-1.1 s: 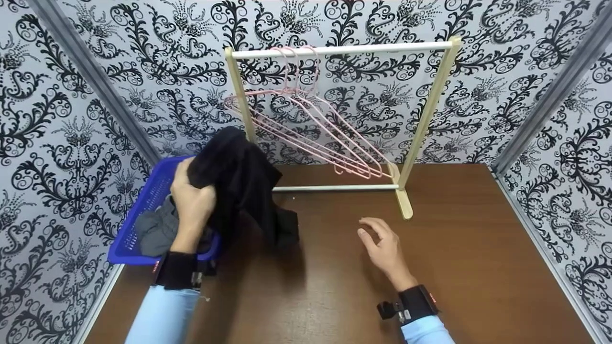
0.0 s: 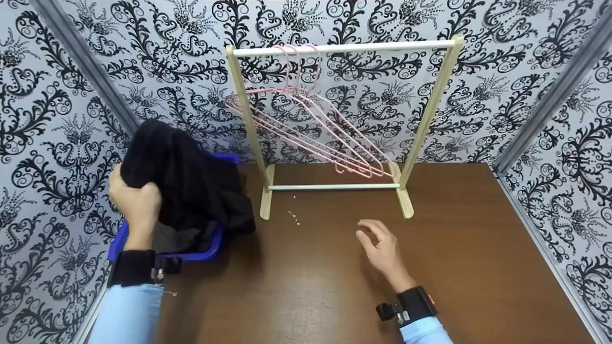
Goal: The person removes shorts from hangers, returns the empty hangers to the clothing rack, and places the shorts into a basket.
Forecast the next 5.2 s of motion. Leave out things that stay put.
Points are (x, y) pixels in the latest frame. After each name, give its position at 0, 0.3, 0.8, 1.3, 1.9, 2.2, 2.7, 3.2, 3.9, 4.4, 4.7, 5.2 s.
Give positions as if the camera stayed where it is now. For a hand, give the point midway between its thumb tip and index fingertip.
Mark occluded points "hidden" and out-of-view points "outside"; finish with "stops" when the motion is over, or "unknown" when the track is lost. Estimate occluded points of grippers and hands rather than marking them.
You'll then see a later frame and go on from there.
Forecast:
black shorts: (186, 183) (178, 187) (180, 196) (194, 203) (200, 208) (205, 209) (203, 206) (206, 202) (190, 207) (190, 213) stops
left hand: (144, 177) (133, 182) (126, 190) (150, 192) (183, 198) (198, 196) (220, 203) (211, 206) (182, 191) (203, 212) (208, 220) (211, 226)
right hand: (359, 231) (359, 230) (359, 231) (361, 228) (360, 228) (360, 227) (356, 219) (360, 217) (365, 219) stops

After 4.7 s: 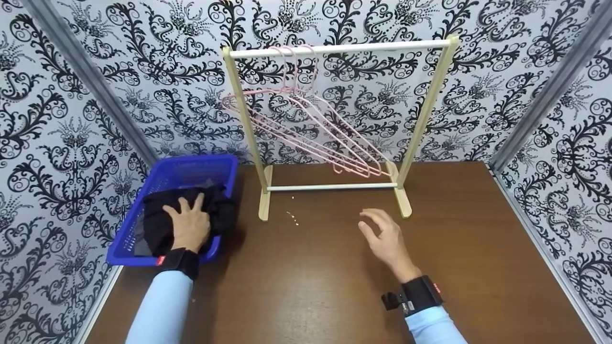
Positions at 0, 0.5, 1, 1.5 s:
left hand: (206, 222) (210, 227) (210, 215) (223, 197)
right hand: (362, 221) (362, 221) (367, 217) (381, 208)

